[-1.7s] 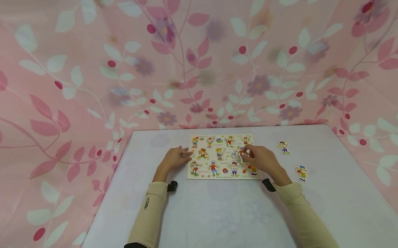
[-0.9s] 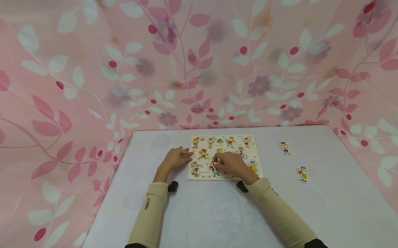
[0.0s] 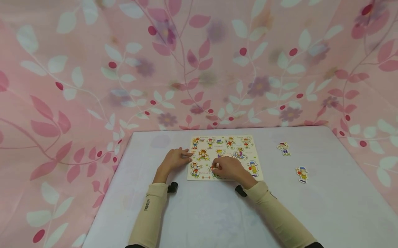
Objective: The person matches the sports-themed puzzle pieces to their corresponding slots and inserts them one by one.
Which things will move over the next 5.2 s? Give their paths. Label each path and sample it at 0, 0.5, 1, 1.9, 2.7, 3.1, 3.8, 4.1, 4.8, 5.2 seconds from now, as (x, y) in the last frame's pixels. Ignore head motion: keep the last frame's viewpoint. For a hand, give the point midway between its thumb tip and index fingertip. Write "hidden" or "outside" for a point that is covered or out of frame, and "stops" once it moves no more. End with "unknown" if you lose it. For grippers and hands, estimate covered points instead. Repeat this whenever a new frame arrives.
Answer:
athlete puzzle piece with purple cap and shorts: (284, 149) (284, 149) (284, 149) (284, 149) (284, 149) (283, 148) (282, 150) (277, 153) (254, 160) (245, 164)
right hand: (212, 171) (221, 164) (235, 162) (267, 156) (279, 148) (283, 149) (283, 150) (278, 154) (255, 162) (243, 164)

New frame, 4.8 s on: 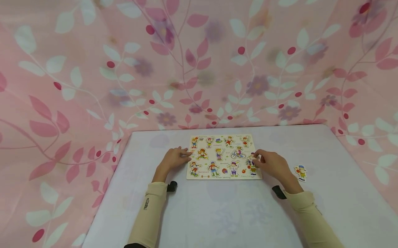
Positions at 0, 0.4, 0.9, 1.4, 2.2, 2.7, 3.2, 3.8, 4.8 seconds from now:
athlete puzzle piece with purple cap and shorts: (253, 159) (244, 162) (235, 167) stops
basketball player puzzle piece with blue cap and yellow shirt: (301, 172) (301, 172) (301, 172) (301, 172) (301, 172) hidden hidden (300, 173) (283, 167)
right hand: (254, 161) (242, 163) (234, 168) (233, 170) (246, 163) (268, 163) (289, 167) (304, 175) (285, 169)

